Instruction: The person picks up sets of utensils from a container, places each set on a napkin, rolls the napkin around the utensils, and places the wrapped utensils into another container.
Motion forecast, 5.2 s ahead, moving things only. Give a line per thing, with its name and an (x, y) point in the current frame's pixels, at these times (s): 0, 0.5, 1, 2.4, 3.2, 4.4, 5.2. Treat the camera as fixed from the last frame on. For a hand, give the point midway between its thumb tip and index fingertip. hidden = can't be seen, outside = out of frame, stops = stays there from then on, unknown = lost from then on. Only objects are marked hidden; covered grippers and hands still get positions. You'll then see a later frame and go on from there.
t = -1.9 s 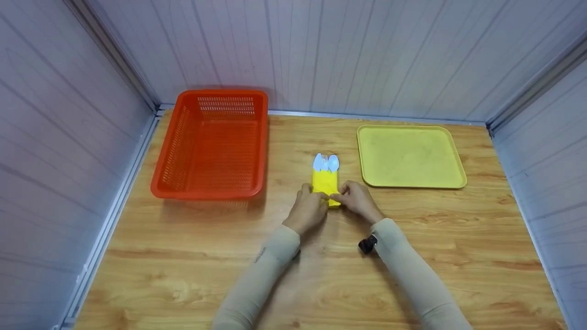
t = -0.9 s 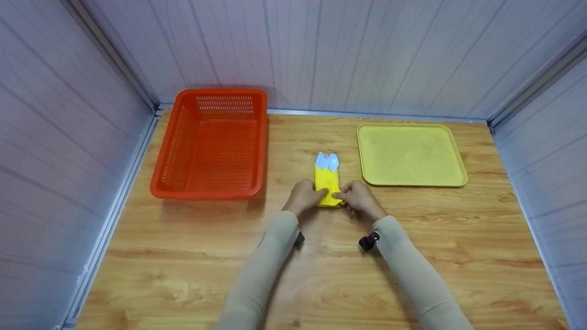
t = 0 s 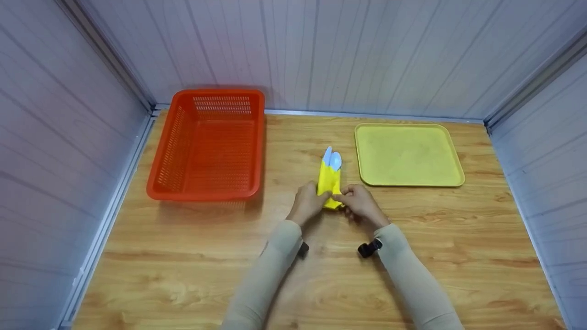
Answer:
yellow napkin bundle with plastic utensils: (330, 179) (335, 174) (330, 178) (323, 182) (315, 176) (325, 178) (320, 175)

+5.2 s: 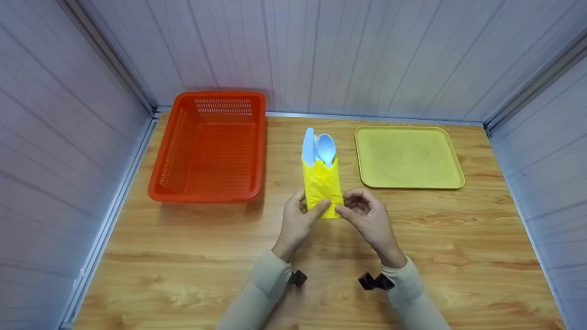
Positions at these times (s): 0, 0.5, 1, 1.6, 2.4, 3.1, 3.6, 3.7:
yellow napkin bundle with plastic utensils: (321, 177) (317, 175) (320, 177) (324, 180) (322, 181) (280, 156) (238, 114) (235, 110)
left hand: (323, 191) (321, 189) (322, 192) (322, 194) (319, 195) (278, 170) (235, 123) (233, 120)

